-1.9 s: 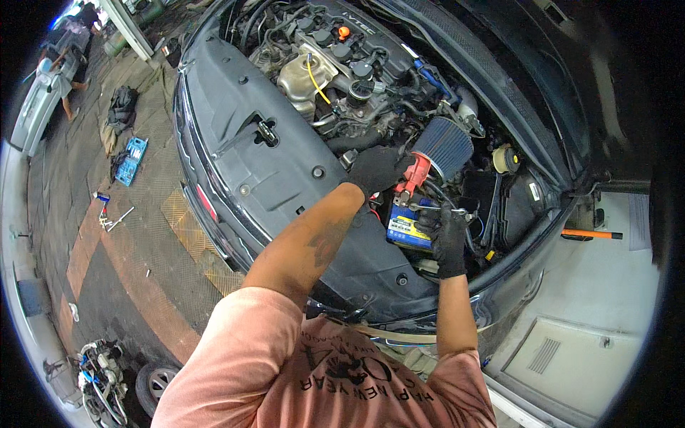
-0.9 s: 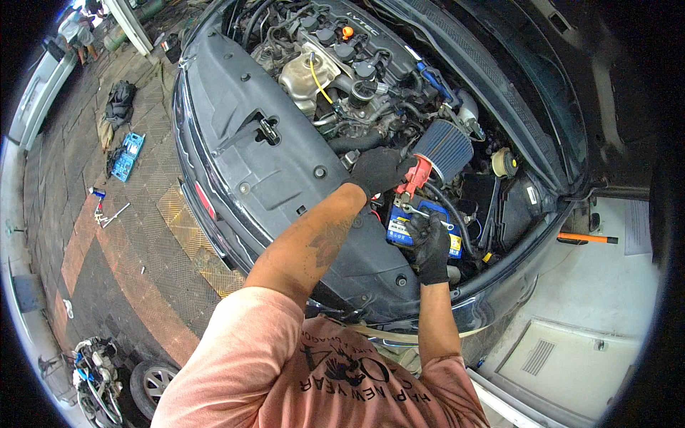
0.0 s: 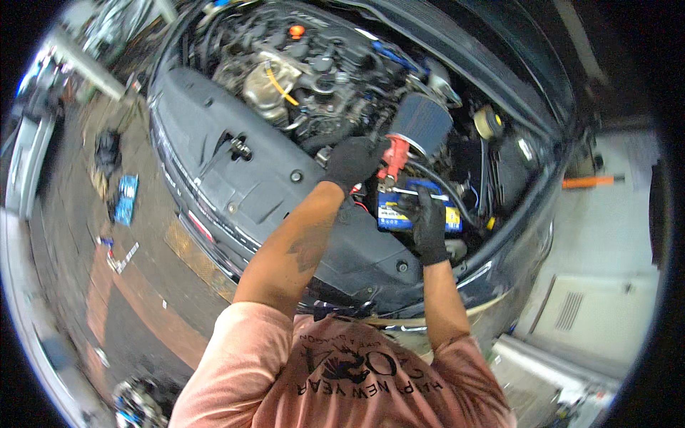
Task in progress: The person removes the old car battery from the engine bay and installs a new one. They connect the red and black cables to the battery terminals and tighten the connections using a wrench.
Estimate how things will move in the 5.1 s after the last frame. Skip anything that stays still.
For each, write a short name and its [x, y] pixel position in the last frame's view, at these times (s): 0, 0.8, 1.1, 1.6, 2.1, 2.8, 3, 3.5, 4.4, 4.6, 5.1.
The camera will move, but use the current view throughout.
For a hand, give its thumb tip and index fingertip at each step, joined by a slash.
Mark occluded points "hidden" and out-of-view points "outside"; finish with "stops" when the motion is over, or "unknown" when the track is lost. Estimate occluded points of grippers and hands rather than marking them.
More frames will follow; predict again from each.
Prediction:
silver combination wrench: [418, 195] [405, 191] [408, 186] [403, 167] [400, 175] [418, 184] [422, 186] [415, 197] [416, 191] stops
left hand: [387, 151]/[376, 149] [379, 147]/[358, 147] [379, 149]/[364, 147] [380, 145]/[360, 150] [382, 144]/[366, 147] [384, 147]/[371, 151] stops
right hand: [416, 194]/[408, 192] [402, 187]/[395, 190] [403, 184]/[400, 185] [399, 164]/[402, 171] [396, 179]/[397, 175] [414, 179]/[411, 187] [419, 179]/[412, 186] [421, 193]/[407, 194] [416, 188]/[407, 192] [412, 192]/[408, 193] [413, 193]/[411, 186]

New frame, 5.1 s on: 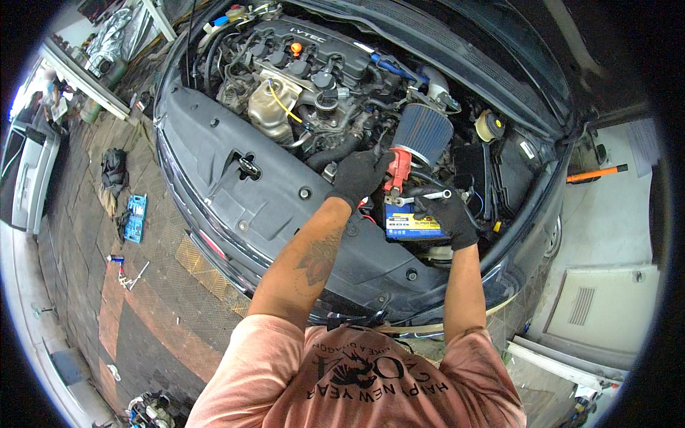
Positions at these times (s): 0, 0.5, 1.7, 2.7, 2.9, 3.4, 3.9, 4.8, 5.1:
right hand: [419, 203]/[417, 196] [415, 201]/[411, 193] [422, 211]/[419, 195] [409, 199]/[404, 194] [406, 201]/[403, 196] [403, 194]/[404, 195] [406, 198]/[406, 196] stops

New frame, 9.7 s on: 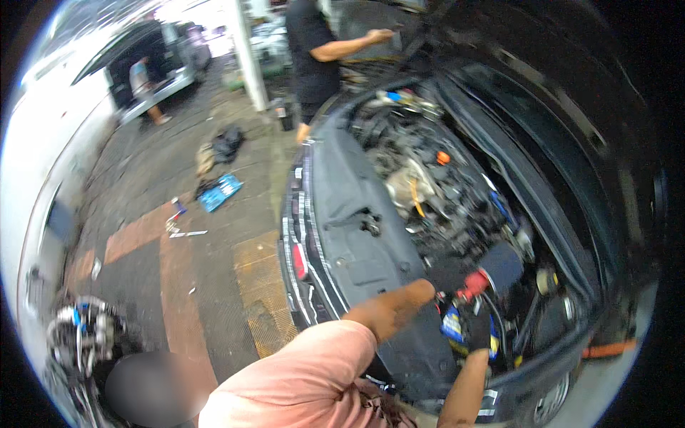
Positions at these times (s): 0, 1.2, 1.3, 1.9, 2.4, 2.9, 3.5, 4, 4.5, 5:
silver combination wrench: [476, 308] [454, 343] [456, 341] [464, 318] [463, 314] [466, 317] [461, 316] stops
left hand: [467, 281]/[467, 273] [435, 350]/[440, 339] [436, 353]/[442, 342] [438, 324]/[444, 314] [461, 295]/[465, 280] [466, 284]/[459, 279] [466, 283]/[460, 279] [467, 283]/[460, 279] [466, 284]/[459, 281] [458, 304]/[464, 281]
right hand: [460, 317]/[460, 298] [439, 336]/[436, 334] [443, 335]/[439, 336] [452, 318]/[455, 322] [454, 318]/[454, 320] [459, 315]/[454, 319] [454, 308]/[451, 316] [452, 307]/[456, 313] stops

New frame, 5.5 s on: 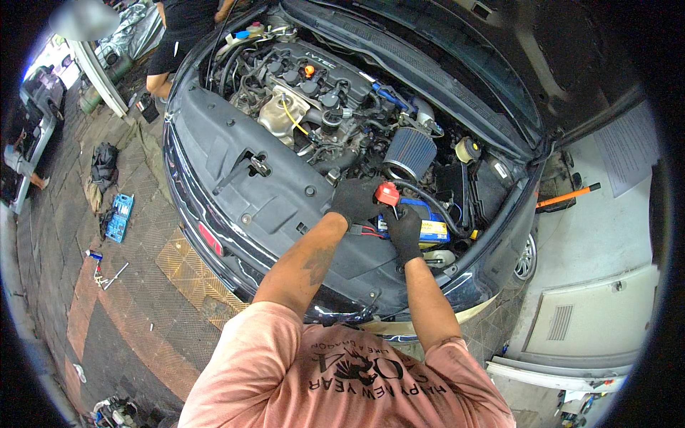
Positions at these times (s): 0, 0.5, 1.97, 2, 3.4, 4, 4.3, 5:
silver combination wrench: [396, 212] [401, 213] [400, 224] [402, 224] hidden hidden [422, 186] [417, 195]
red-covered battery terminal connector: [387, 195] [388, 194] [386, 193] [388, 194] [388, 177] [389, 174] stops
left hand: [388, 206]/[384, 183] [386, 206]/[374, 188] [384, 209]/[371, 197] [385, 209]/[373, 197] [385, 210]/[387, 174] [385, 217]/[390, 180] stops
right hand: [385, 208]/[393, 212] [393, 214]/[395, 215] [394, 204]/[391, 187] [396, 207]/[393, 188] [397, 168]/[399, 167] [397, 166]/[399, 165] [419, 186]/[418, 177] [418, 201]/[416, 195]

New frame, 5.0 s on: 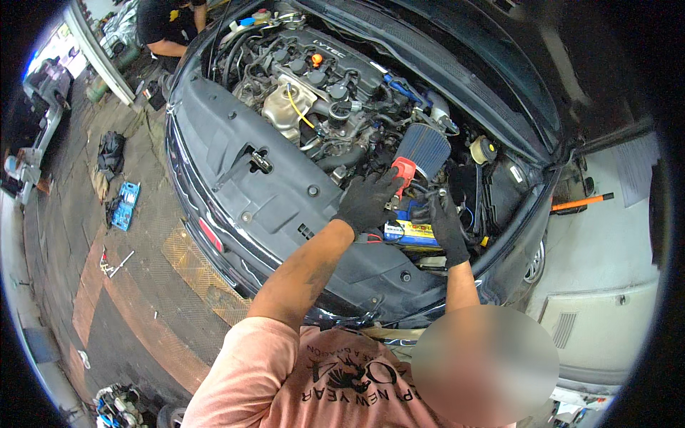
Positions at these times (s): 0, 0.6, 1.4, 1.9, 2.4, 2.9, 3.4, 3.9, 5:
silver combination wrench: [429, 197] [422, 208] [416, 190] [421, 199] [422, 204] [416, 209] [423, 199] stops
right hand: [430, 203]/[428, 196] [420, 221]/[419, 208] [419, 186]/[413, 188] [423, 192]/[417, 193] [421, 211]/[425, 206] [405, 232]/[415, 210] [426, 200]/[420, 201] stops

